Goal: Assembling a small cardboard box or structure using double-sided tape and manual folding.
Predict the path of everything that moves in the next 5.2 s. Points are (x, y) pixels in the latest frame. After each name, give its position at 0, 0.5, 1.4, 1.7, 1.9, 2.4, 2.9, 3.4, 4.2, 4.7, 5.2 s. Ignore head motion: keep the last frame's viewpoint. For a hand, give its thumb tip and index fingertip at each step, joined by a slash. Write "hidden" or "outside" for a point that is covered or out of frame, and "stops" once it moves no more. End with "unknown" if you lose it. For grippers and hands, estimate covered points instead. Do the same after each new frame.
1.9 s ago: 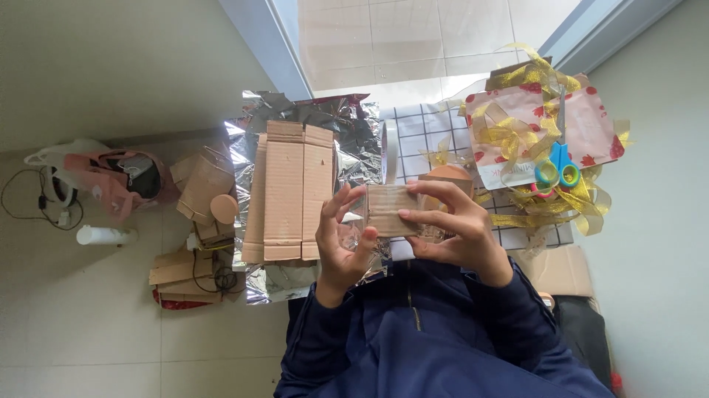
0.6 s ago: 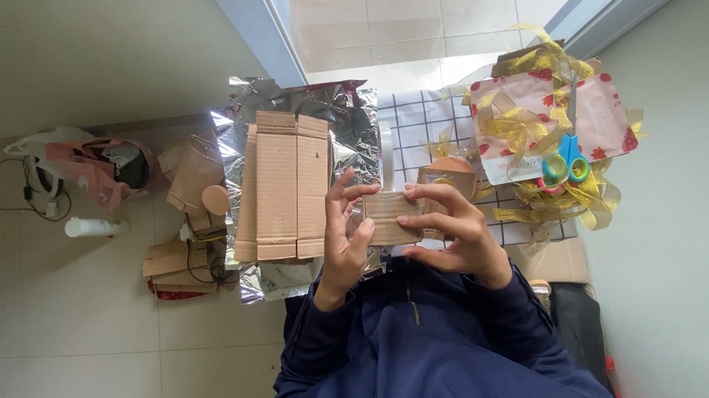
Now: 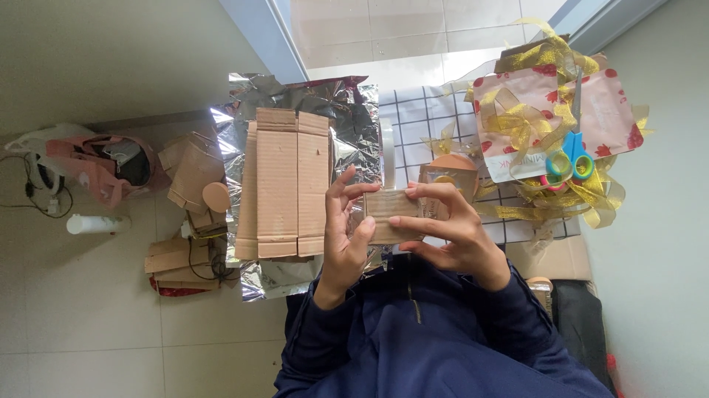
right hand: (397, 241)/(394, 220) (396, 243)/(390, 222) (398, 244)/(385, 225) (400, 250)/(386, 239) (398, 251)/(387, 243) (399, 237)/(392, 206) (389, 211)/(396, 198) (392, 218)/(400, 197) (393, 209)/(406, 183) (391, 203)/(405, 178) (392, 196)/(403, 177)

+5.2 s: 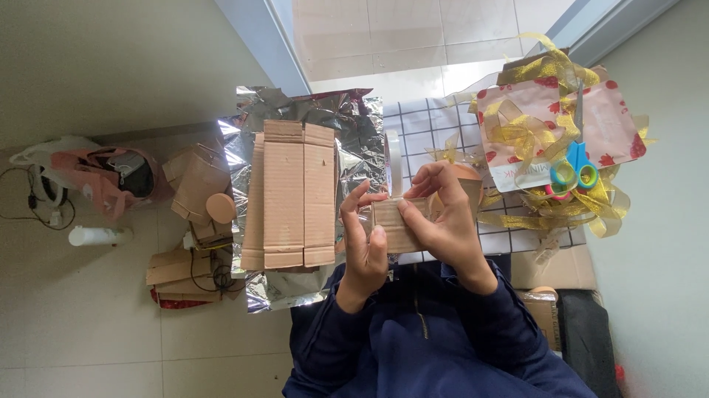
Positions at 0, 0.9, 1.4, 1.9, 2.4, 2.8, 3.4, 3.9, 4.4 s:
right hand: (400, 204)/(412, 185) (416, 245)/(393, 224) (404, 278)/(392, 208) (390, 251)/(394, 213) (395, 252)/(392, 214) stops

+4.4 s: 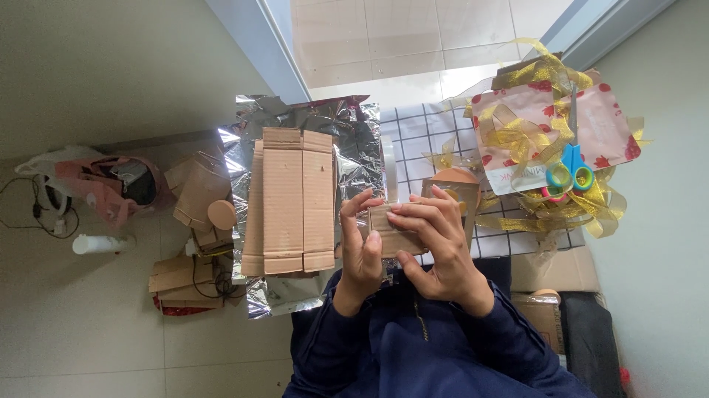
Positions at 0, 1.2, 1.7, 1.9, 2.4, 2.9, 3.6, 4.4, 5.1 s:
left hand: (377, 234)/(370, 190) (377, 235)/(371, 190) (377, 234)/(371, 189) (377, 234)/(371, 190) (374, 239)/(357, 189) (373, 253)/(339, 221) (383, 236)/(377, 201) stops
right hand: (395, 253)/(386, 216) (407, 243)/(388, 215) (403, 250)/(388, 214) (396, 262)/(391, 227) (396, 260)/(392, 241) (392, 260)/(389, 242) (397, 260)/(395, 233) (393, 257)/(391, 234) (392, 256)/(393, 233)

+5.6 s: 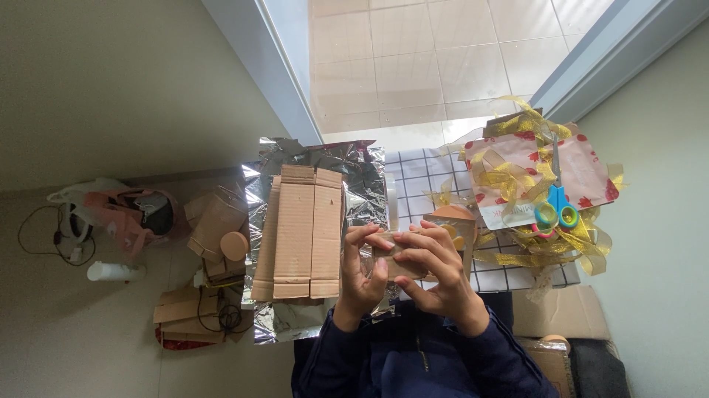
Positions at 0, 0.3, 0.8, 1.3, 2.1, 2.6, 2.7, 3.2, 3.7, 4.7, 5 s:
small folded cardboard box: (398, 256) (397, 256) (396, 257) (397, 257) (397, 257) (397, 258) (398, 258) (397, 255) (396, 255) (383, 225) (383, 229)
left hand: (384, 260)/(378, 227) (383, 260)/(377, 227) (384, 260)/(379, 228) (382, 261)/(378, 228) (382, 261)/(378, 228) (381, 260)/(378, 228) (381, 261)/(378, 229) (379, 263)/(374, 225) (382, 263)/(374, 225) (378, 250)/(367, 246) (385, 261)/(373, 255)
right hand: (391, 278)/(392, 257) (391, 280)/(392, 258) (391, 279)/(393, 259) (390, 279)/(392, 260) (391, 281)/(392, 259) (392, 281)/(392, 258) (392, 281)/(392, 258) (414, 237)/(410, 224) (400, 231)/(390, 234) (391, 232)/(379, 228) (395, 245)/(385, 238)

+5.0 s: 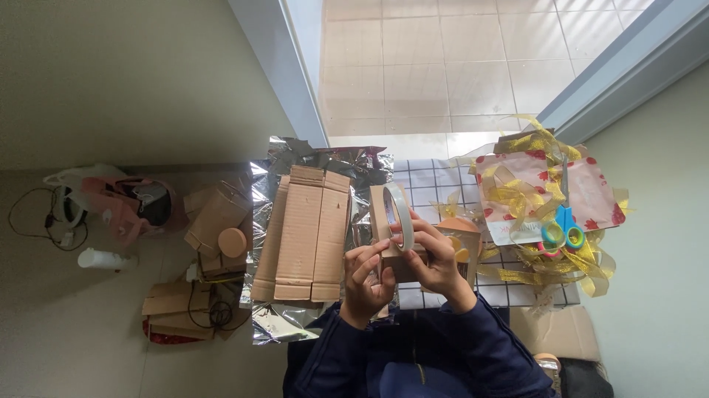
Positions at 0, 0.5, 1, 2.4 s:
roll of double-sided tape: (399, 217) (398, 229) (400, 233) (399, 237)
left hand: (391, 266)/(380, 259) (392, 260)/(375, 243) (392, 263)/(376, 246) (389, 263)/(380, 252)
right hand: (403, 251)/(393, 242) (402, 264)/(394, 253) (403, 267)/(393, 255) (403, 270)/(394, 258)

